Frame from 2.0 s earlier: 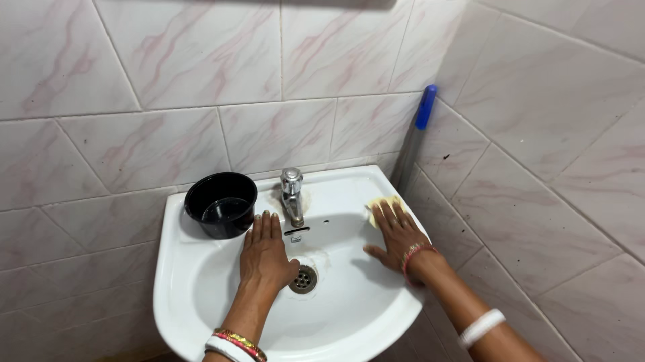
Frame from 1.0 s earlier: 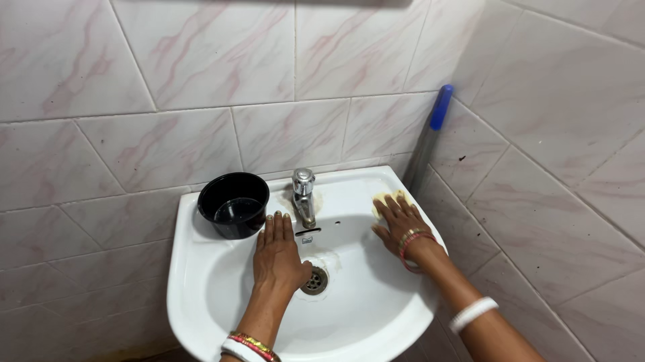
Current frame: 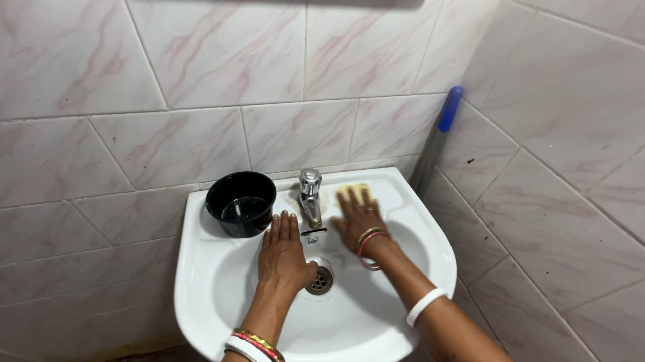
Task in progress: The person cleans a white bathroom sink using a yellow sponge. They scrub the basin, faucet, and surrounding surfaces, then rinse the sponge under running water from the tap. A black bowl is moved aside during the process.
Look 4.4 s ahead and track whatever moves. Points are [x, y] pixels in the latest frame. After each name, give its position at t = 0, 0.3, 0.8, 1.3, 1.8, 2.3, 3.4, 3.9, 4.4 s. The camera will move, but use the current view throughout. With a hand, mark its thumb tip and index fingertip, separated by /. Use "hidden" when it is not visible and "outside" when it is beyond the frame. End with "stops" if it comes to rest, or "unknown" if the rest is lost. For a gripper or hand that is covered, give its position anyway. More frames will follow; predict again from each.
yellow sponge: [353, 196] [375, 193] [349, 193] [340, 192] [382, 198] [405, 209] [377, 198] [363, 196] [345, 196]
black plastic bowl: [242, 203] [242, 203] [242, 203] [242, 203] [242, 203] [242, 203] [242, 203] [242, 203] [221, 206]
left hand: [314, 263]/[290, 214] [313, 264]/[290, 214] [313, 265]/[291, 215] [312, 265]/[290, 215] [309, 264]/[288, 214] [291, 280]/[284, 226] [297, 273]/[297, 226] [297, 270]/[293, 223] [282, 254]/[265, 222]
right hand: [333, 219]/[340, 192] [354, 206]/[363, 185] [339, 211]/[338, 190] [327, 210]/[330, 188] [366, 218]/[370, 191] [399, 230]/[390, 207] [362, 218]/[364, 194] [349, 216]/[350, 195] [334, 214]/[333, 193]

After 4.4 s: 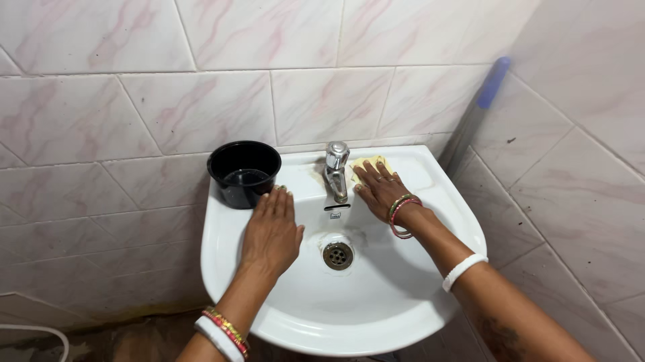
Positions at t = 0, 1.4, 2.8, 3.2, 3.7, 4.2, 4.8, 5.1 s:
yellow sponge: [370, 170] [396, 166] [363, 176] [385, 169] [405, 175] [377, 188] [375, 182] [390, 167]
black plastic bowl: [244, 174] [231, 178] [224, 176] stops
left hand: [303, 225]/[287, 192] [330, 234]/[312, 180] [298, 202]/[292, 177] stops
right hand: [357, 188]/[357, 167] [381, 182]/[383, 161] [360, 194]/[351, 175] [381, 183]/[373, 163] [401, 186]/[393, 165] [376, 204]/[363, 181] [368, 201]/[362, 177] [371, 178]/[380, 157]

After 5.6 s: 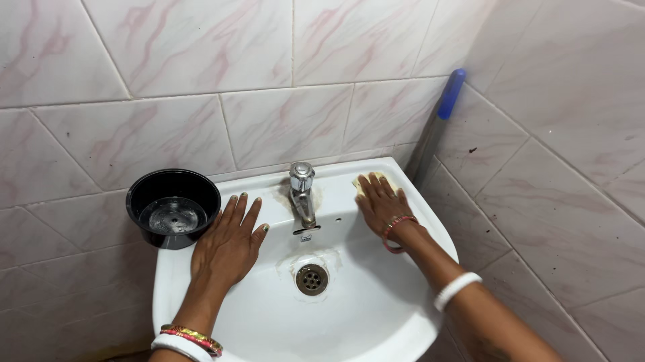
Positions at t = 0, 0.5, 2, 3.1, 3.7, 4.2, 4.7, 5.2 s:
yellow sponge: [372, 185] [359, 185] [345, 181] [381, 187] [330, 188] [346, 184] [377, 182] [345, 185]
left hand: [264, 227]/[256, 199] [265, 232]/[269, 203] [260, 233]/[274, 203] stops
right hand: [360, 197]/[362, 176] [351, 199]/[348, 179] [332, 197]/[333, 174] [371, 199]/[371, 179] [316, 206]/[313, 183] [332, 198]/[334, 177] [361, 192]/[369, 172] [326, 203]/[333, 178]

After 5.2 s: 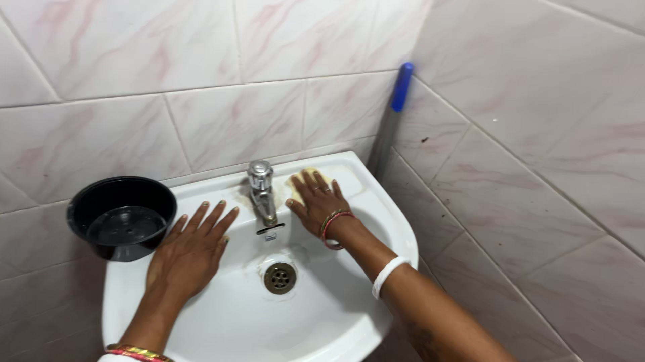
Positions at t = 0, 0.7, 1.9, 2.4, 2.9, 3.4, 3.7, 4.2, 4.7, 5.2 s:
yellow sponge: [307, 184] [347, 184] [337, 181] [313, 189] [297, 192] [310, 189] [319, 185] [306, 187] [292, 191] [363, 201]
right hand: [289, 203]/[296, 177] [318, 216]/[337, 174] [304, 219]/[326, 173] [288, 232]/[299, 182] [276, 248]/[282, 187] [284, 239]/[297, 182] [293, 229]/[305, 175] [290, 236]/[290, 182] [273, 244]/[278, 184] [349, 245]/[349, 192]

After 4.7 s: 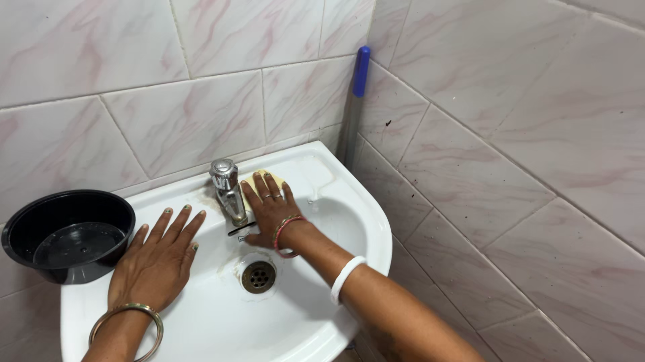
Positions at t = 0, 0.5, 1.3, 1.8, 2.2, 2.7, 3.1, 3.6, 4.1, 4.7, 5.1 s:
yellow sponge: [261, 187] [334, 190] [314, 184] [267, 188] [270, 180] [287, 175] [290, 175] [308, 176] [299, 175] [277, 177] [316, 177]
right hand: [246, 243]/[245, 181] [323, 235]/[320, 182] [306, 234]/[303, 176] [272, 231]/[254, 187] [256, 195]/[259, 169] [272, 187]/[276, 165] [272, 196]/[280, 169] [289, 193]/[296, 168] [287, 188]/[288, 166] [265, 188]/[267, 171] [310, 191]/[312, 173]

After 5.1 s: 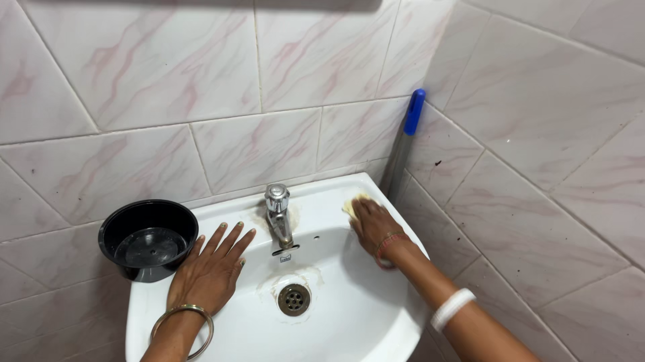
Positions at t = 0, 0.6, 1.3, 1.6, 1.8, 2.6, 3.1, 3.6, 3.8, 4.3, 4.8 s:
yellow sponge: [360, 207] [351, 201] [304, 207] [346, 197] [349, 208] [330, 214] [348, 200] [344, 197] [355, 194] [362, 209] [328, 208]
right hand: [353, 220]/[356, 202] [333, 219]/[349, 195] [296, 229]/[295, 202] [337, 212]/[342, 191] [332, 222]/[342, 198] [319, 235]/[323, 208] [338, 212]/[341, 192] [336, 208]/[338, 190] [349, 208]/[349, 190] [352, 226]/[354, 204] [320, 225]/[322, 202]

